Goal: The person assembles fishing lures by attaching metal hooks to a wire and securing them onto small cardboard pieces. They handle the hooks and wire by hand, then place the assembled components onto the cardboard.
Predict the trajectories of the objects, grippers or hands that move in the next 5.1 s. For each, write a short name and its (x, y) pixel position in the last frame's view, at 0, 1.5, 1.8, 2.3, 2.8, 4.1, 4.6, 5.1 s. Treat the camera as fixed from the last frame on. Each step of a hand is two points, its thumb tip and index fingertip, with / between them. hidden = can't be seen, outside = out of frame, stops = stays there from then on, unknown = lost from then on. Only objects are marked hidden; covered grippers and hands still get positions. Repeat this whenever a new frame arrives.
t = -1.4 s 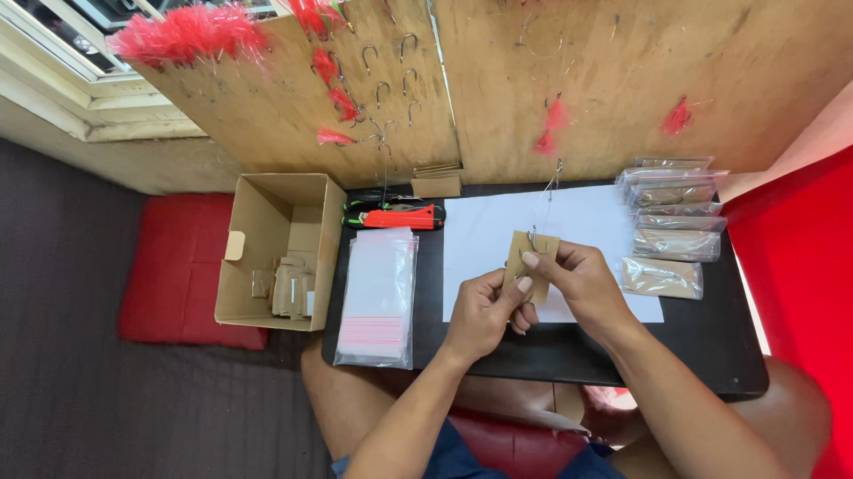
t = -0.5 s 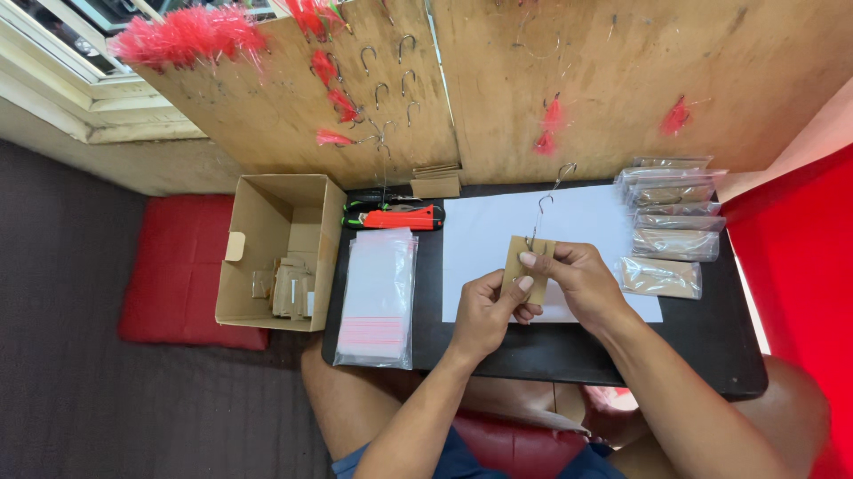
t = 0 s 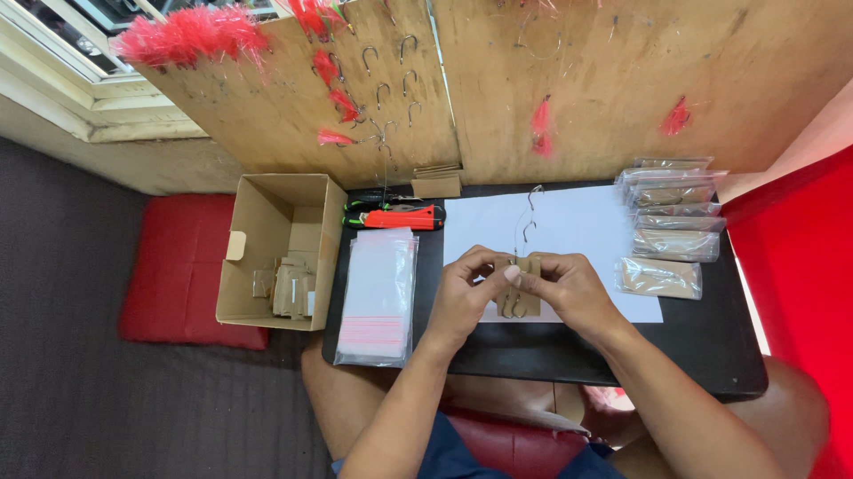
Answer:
small brown cardboard card: (518, 285) (520, 280) (519, 282) (518, 293) (519, 300) (517, 318) (515, 316) (496, 290)
wire rig of metal fishing hooks: (518, 255) (520, 247) (521, 255) (522, 270) (527, 272) (523, 293) (519, 292) (513, 278)
left hand: (517, 268)/(514, 260) (527, 289)/(522, 290) (525, 291)/(519, 294) (519, 301)/(518, 306) (523, 311)/(521, 308) (512, 322)/(514, 327) (517, 323)/(512, 325) (499, 297)/(486, 308)
right hand: (501, 275)/(509, 291) (512, 271)/(518, 281) (551, 242)/(553, 238) (534, 251)/(527, 252) (534, 268)/(527, 266) (536, 288)/(532, 285) (529, 284)/(525, 288) (535, 290)/(545, 289)

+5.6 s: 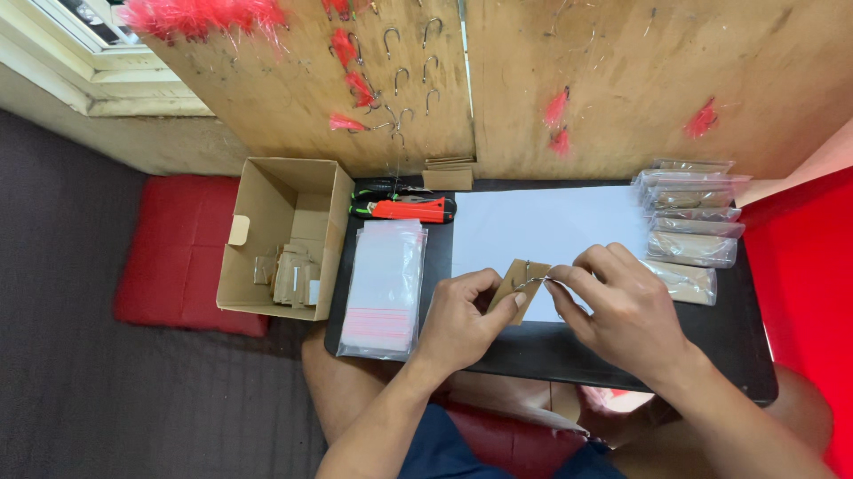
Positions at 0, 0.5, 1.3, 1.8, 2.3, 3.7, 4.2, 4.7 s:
small brown cardboard card: (518, 290) (524, 308) (523, 307) (528, 308) (531, 309) (518, 296) (509, 295) (519, 319)
wire rig of metal fishing hooks: (536, 279) (540, 290) (535, 281) (536, 280) (538, 282) (535, 282) (528, 287) (535, 306)
left hand: (518, 297)/(504, 311) (521, 318)/(512, 324) (528, 312)/(516, 319) (529, 313)/(521, 318) (537, 313)/(527, 318) (522, 302)/(513, 311) (512, 300)/(502, 308) (521, 323)/(504, 331)
right hand: (553, 280)/(554, 274) (560, 289)/(553, 287) (558, 286)/(548, 286) (562, 274)/(554, 275) (556, 281)/(549, 284) (562, 270)/(561, 277) (555, 285)/(566, 290) (561, 288)/(555, 294)

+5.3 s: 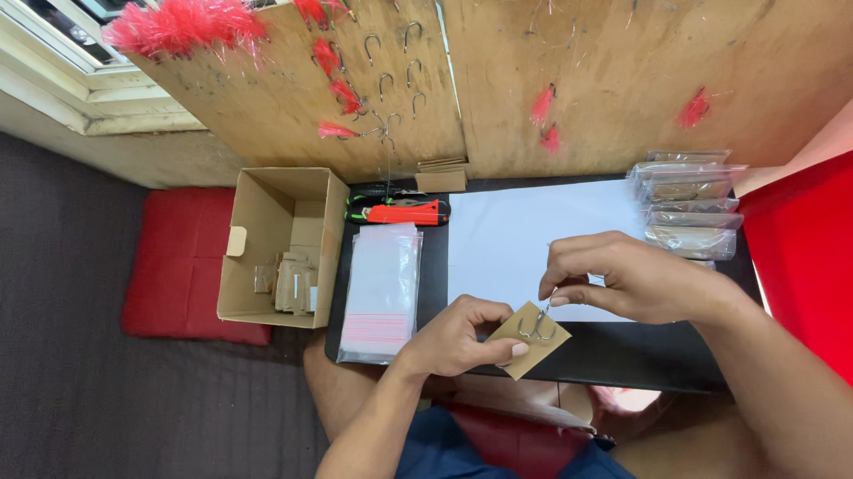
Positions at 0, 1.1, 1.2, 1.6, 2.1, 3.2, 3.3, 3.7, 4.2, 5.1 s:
small brown cardboard card: (528, 339) (529, 302) (524, 296) (518, 292) (514, 284) (526, 300) (527, 305) (529, 313) (530, 314) (530, 298)
wire rig of metal fishing hooks: (540, 325) (548, 282) (538, 281) (530, 282) (526, 275) (534, 283) (536, 285) (536, 293) (533, 294) (545, 283)
left hand: (523, 346)/(514, 351) (532, 308)/(525, 314) (525, 301)/(520, 309) (523, 295)/(514, 307) (521, 289)/(513, 296) (528, 311)/(522, 315) (531, 315)/(526, 317) (531, 323)/(532, 313) (531, 322)/(530, 314) (537, 305)/(535, 294)
right hand: (554, 298)/(545, 302) (574, 260)/(556, 249) (566, 279)/(551, 247) (547, 292)/(539, 284) (549, 275)/(545, 270) (551, 261)/(551, 263) (552, 266)/(551, 265) (553, 280)/(543, 282) (553, 278)/(541, 280) (560, 271)/(545, 268)

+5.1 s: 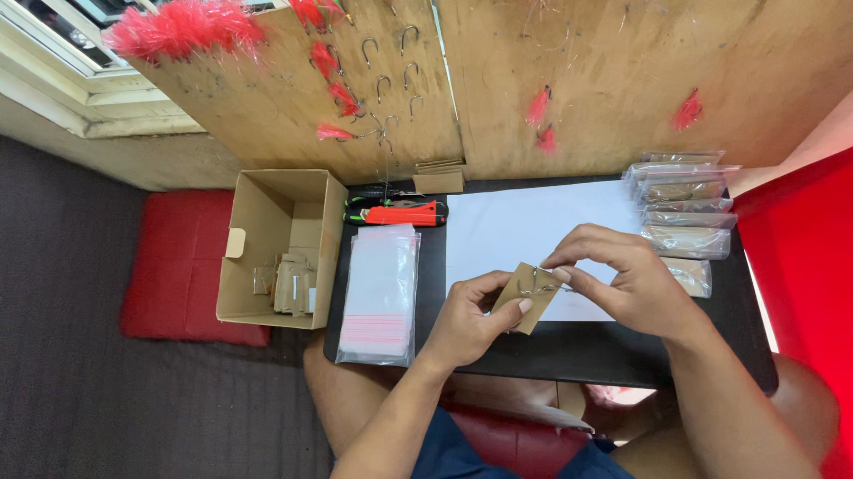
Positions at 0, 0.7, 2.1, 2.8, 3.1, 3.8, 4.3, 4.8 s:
small brown cardboard card: (526, 297) (513, 285) (523, 298) (515, 288) (520, 288) (517, 293) stops
wire rig of metal fishing hooks: (541, 282) (526, 269) stops
left hand: (533, 304)/(532, 293) (518, 284)/(513, 281) (532, 299)/(524, 292) (523, 288)/(520, 283) (527, 290)/(525, 284) (521, 291)/(519, 285) (526, 298)/(521, 292) (518, 290)/(514, 284)
right hand: (556, 269)/(541, 267) (539, 261)/(546, 254) (546, 266)/(529, 263) (535, 262)/(523, 250) (540, 257)/(539, 254) (533, 250)/(527, 262) (536, 262)/(533, 257) (547, 262)/(541, 258)

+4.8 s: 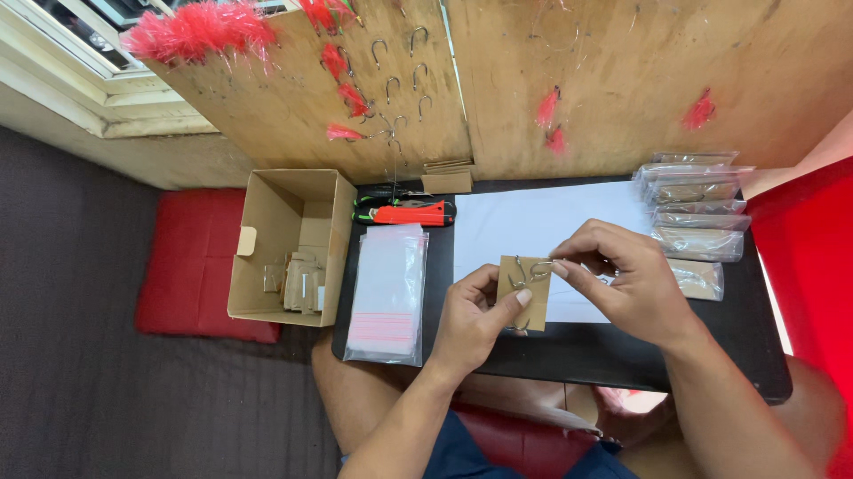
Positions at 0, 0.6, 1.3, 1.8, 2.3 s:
small brown cardboard card: (524, 293) (529, 301) (533, 311) (527, 301) (518, 292)
wire rig of metal fishing hooks: (536, 273) (537, 281) (545, 295) (547, 302) (537, 295)
left hand: (527, 290)/(523, 284) (537, 301)/(535, 297) (537, 312)/(541, 305) (530, 306)/(534, 296) (523, 295)/(526, 279)
right hand: (557, 262)/(550, 258) (555, 266)/(552, 266) (566, 282)/(562, 281) (576, 305)/(574, 308) (555, 294)/(561, 279)

